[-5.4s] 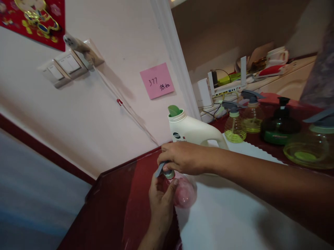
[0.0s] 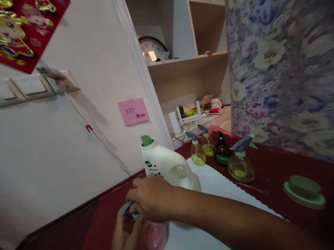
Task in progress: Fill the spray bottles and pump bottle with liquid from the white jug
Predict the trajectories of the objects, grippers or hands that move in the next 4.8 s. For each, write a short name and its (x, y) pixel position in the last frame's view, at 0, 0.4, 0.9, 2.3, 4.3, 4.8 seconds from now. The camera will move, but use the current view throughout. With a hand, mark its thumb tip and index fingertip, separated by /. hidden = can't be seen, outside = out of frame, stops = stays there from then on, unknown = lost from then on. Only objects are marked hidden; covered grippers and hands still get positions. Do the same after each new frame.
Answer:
pink spray bottle: (152, 233) (152, 235) (151, 235) (151, 238) (208, 170) (207, 164)
right hand: (131, 211)/(133, 203) (132, 210)/(134, 204) (131, 210)/(134, 204) (129, 210)/(128, 204) (204, 174)/(204, 161) (203, 171)/(207, 153)

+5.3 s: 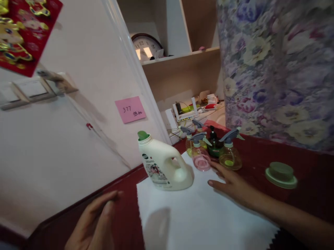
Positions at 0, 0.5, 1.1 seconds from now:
left hand: (110, 199)/(109, 193) outside outside
right hand: (208, 184)/(204, 166) outside outside

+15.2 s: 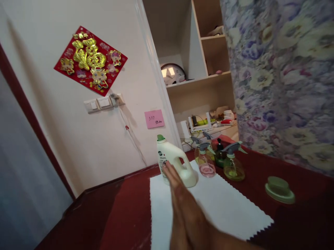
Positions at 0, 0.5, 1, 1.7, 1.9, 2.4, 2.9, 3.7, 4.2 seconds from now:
right hand: (175, 185)/(164, 168) (148, 215)/(145, 215) (168, 196)/(164, 209) (136, 177)/(133, 146) (134, 156)/(130, 129) (130, 149)/(134, 135) (131, 151)/(134, 142) (186, 165)/(185, 153) (186, 160)/(182, 154)

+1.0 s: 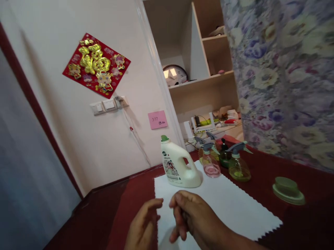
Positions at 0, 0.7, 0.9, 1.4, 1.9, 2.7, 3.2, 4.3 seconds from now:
left hand: (155, 210)/(157, 206) (129, 177)/(102, 159) (123, 160)/(97, 143) (130, 160)/(117, 145) (129, 161)/(117, 145) (166, 150)/(169, 151) (173, 156)/(168, 151) unknown
right hand: (174, 195)/(171, 208) (143, 176)/(140, 147) (140, 156)/(135, 131) (135, 150)/(139, 136) (136, 152)/(139, 143) (190, 166)/(189, 153) (190, 161)/(186, 155) (234, 164)/(247, 154)

